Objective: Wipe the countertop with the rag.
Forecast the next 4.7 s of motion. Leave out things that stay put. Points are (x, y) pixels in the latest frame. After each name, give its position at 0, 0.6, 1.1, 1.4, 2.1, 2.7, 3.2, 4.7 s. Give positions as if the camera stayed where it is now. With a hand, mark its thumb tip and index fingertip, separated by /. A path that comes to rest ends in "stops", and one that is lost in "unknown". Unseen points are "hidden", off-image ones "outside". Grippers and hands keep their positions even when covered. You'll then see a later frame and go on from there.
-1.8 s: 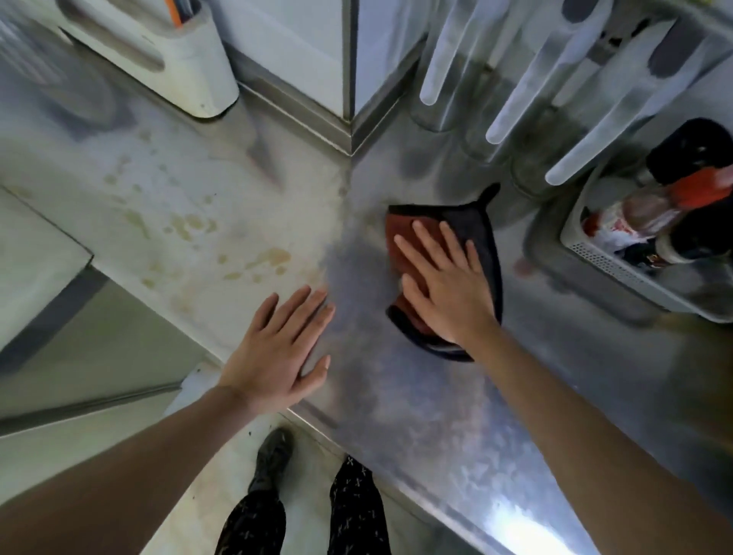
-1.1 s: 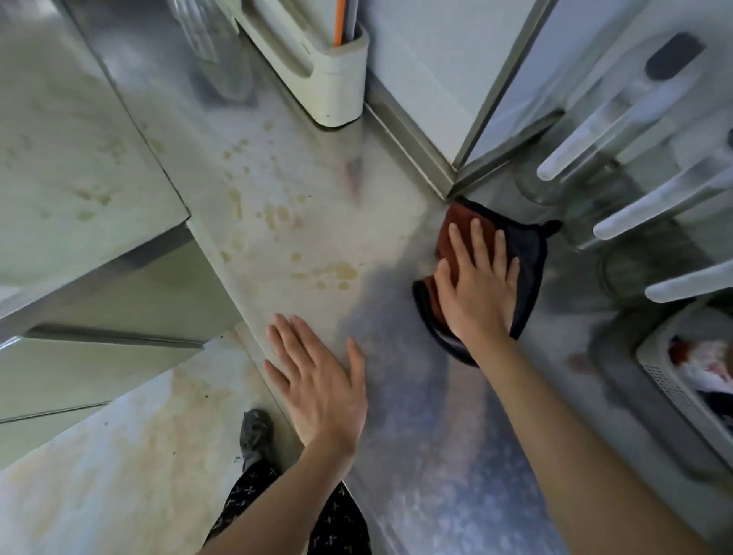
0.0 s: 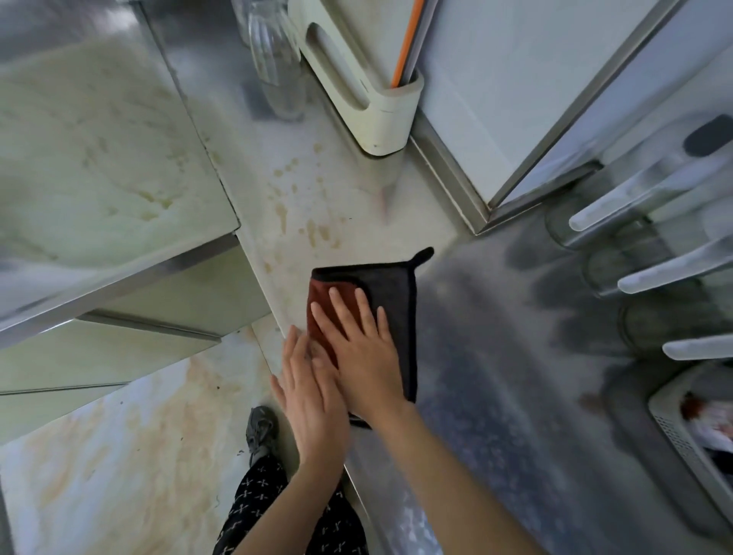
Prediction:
dark gray and red rag: (364, 332) (331, 274) (313, 274) (315, 298) (301, 189) (256, 160) (260, 144) (131, 150)
left hand: (315, 360)/(310, 328) (366, 273)/(347, 237) (345, 281)/(339, 244) (354, 307)/(338, 265) (330, 199)/(336, 171) (280, 165)/(284, 143) (283, 148)/(287, 126) (135, 173)/(135, 153)
right hand: (315, 342)/(314, 303) (431, 302)/(439, 272) (432, 301)/(439, 274) (427, 301)/(440, 273) (375, 236)/(389, 220) (354, 196)/(377, 184) (320, 193)/(338, 176) (297, 180)/(316, 172)

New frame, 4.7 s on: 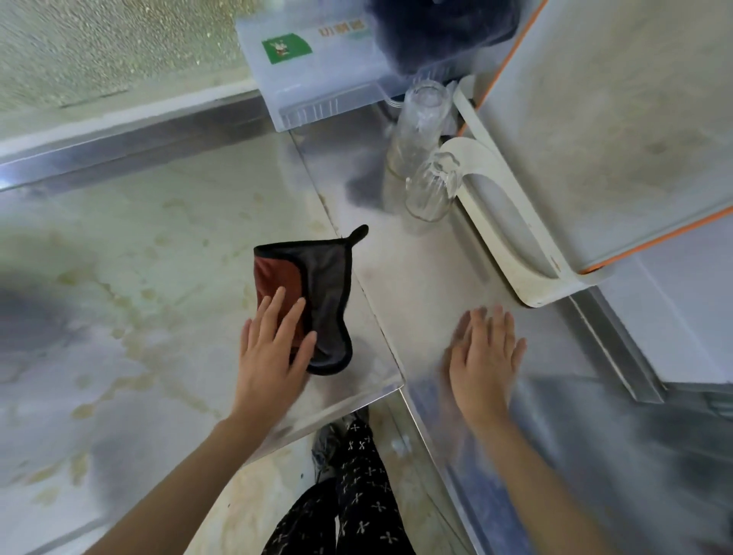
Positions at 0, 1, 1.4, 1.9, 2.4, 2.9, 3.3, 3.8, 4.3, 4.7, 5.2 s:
dark gray and red rag: (305, 303) (318, 298) (272, 269) (248, 318) (263, 318) (270, 316) (264, 319) (200, 341) (280, 284) (320, 219) (235, 178)
left hand: (314, 335)/(302, 301) (291, 265)/(285, 271) (177, 261)/(158, 242) (156, 340)/(168, 335) (189, 318)/(165, 305) (201, 342)/(185, 348) (199, 340)/(179, 343) (124, 375)/(121, 348) (177, 370)/(169, 333) (171, 362)/(165, 335) (171, 365)/(165, 333)
right hand: (464, 338)/(470, 318) (332, 254)/(336, 252) (332, 220)/(336, 193) (345, 295)/(337, 271) (322, 293)/(323, 274) (321, 313)/(357, 307) (320, 310)/(335, 304) (164, 357)/(188, 331) (243, 287)/(261, 252) (285, 222)/(298, 192) (206, 197)/(199, 168)

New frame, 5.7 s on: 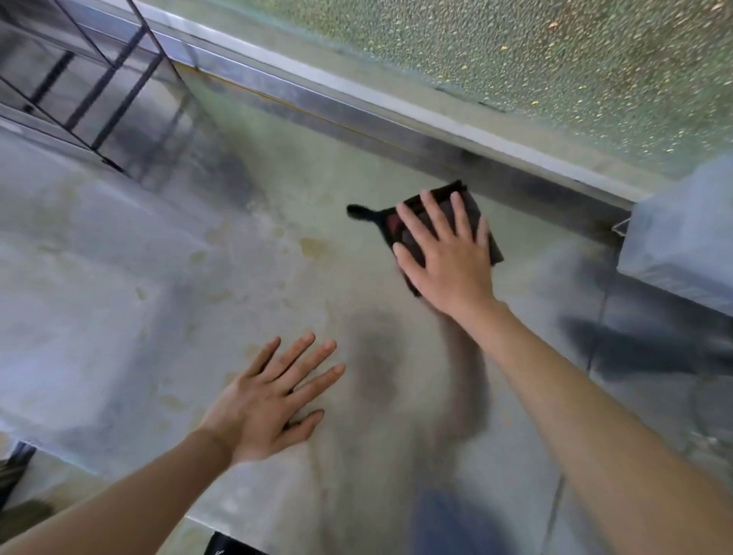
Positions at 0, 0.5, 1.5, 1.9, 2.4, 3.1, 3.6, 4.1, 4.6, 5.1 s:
dark gray and red rag: (440, 237) (381, 323) (360, 383) (303, 383) (205, 414) (135, 407) (171, 396) (219, 376) (191, 304) (219, 225)
left hand: (321, 405)/(339, 359) (312, 399)/(325, 366) (401, 398)/(388, 345) (346, 390)/(324, 337) (258, 424)/(230, 360) (192, 417)/(167, 352) (217, 425)/(213, 355) (258, 395)/(251, 337) (235, 317)/(222, 266) (263, 243)/(251, 196)
right hand: (397, 245)/(401, 206) (347, 335)/(341, 293) (455, 295)/(469, 256) (420, 392)/(430, 357) (393, 455)/(414, 409) (296, 379)/(327, 340) (295, 376)/(331, 340) (289, 374)/(331, 338) (294, 367)/(331, 344) (337, 225)/(354, 198)

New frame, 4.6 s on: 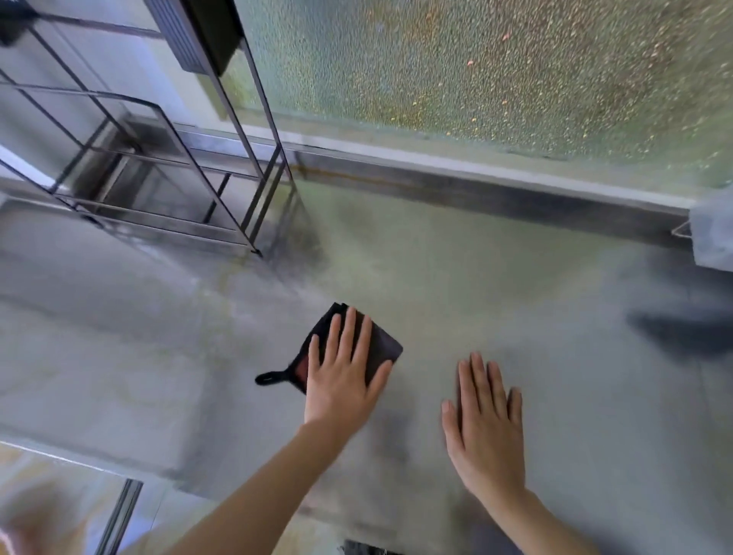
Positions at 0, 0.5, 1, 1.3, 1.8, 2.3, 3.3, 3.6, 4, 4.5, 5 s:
dark gray and red rag: (344, 357) (349, 287) (349, 240) (375, 240) (336, 240) (354, 296) (257, 330) (253, 349) (268, 412) (241, 342) (162, 352)
left hand: (385, 361)/(360, 320) (390, 295)/(369, 258) (385, 238)/(361, 210) (410, 248)/(394, 216) (370, 251)/(358, 217) (389, 309)/(376, 273) (206, 384)/(195, 345) (102, 436)/(78, 389) (98, 437)/(72, 390) (59, 416)/(36, 373) (55, 420)/(0, 375)
right hand: (451, 395)/(462, 372) (447, 269)/(449, 245) (449, 270)/(450, 246) (449, 271)/(450, 246) (448, 269)/(448, 246) (448, 270)/(448, 244) (254, 344)/(260, 311) (203, 361)/(238, 322) (221, 422)/(266, 381) (203, 350)/(244, 308) (125, 378)/(152, 323)

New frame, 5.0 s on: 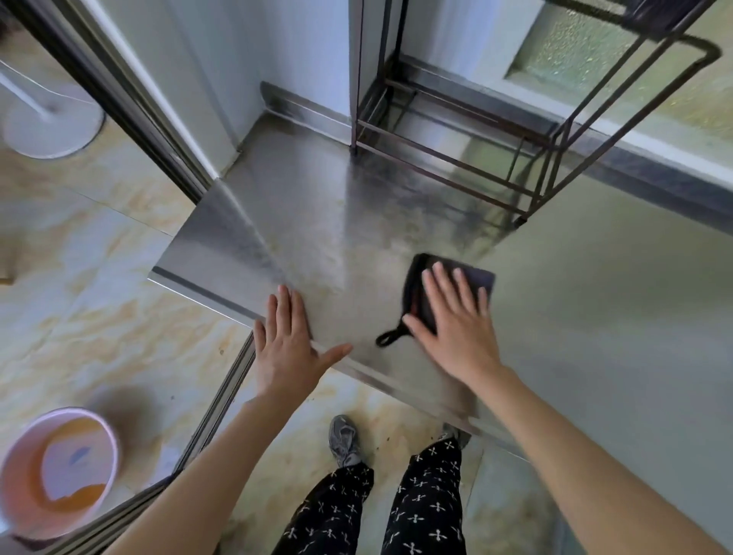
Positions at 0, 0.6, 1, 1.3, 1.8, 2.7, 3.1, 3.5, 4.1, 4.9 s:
dark gray and red rag: (447, 298) (476, 262) (456, 240) (454, 259) (380, 261) (323, 267) (353, 286) (243, 269) (370, 222) (317, 178)
left hand: (351, 339)/(289, 286) (353, 338)/(290, 285) (359, 338)/(287, 286) (361, 334)/(289, 284) (361, 330)/(285, 283) (331, 334)/(250, 314) (258, 328)/(213, 307) (166, 294)/(155, 257) (225, 234)/(217, 206) (226, 237)/(219, 214)
right hand: (409, 314)/(430, 268) (438, 267)/(466, 235) (421, 263)/(433, 221) (423, 288)/(426, 246) (366, 300)/(348, 260) (303, 311)/(293, 263) (319, 321)/(334, 277) (198, 290)/(226, 253) (330, 223)/(368, 203) (280, 190)/(303, 167)

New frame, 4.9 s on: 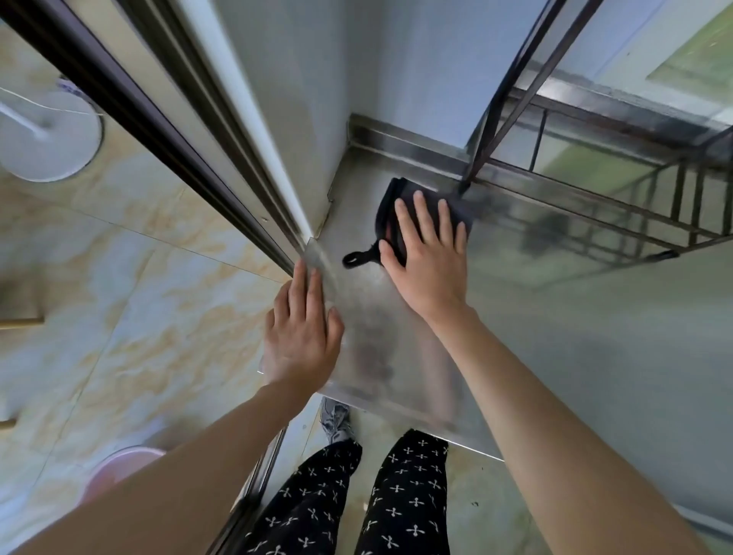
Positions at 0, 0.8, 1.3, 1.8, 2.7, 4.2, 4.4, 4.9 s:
dark gray and red rag: (424, 225) (422, 357) (361, 370) (363, 376) (701, 516) outside hidden hidden
left hand: (332, 309)/(313, 278) (313, 309)/(305, 275) (266, 373)/(267, 338) (321, 414)/(322, 356) (651, 509)/(675, 465) outside unknown
right hand: (385, 245)/(402, 210) (382, 373)/(398, 325) (311, 388)/(337, 341) (327, 402)/(341, 353) (660, 531)/(673, 470) outside unknown

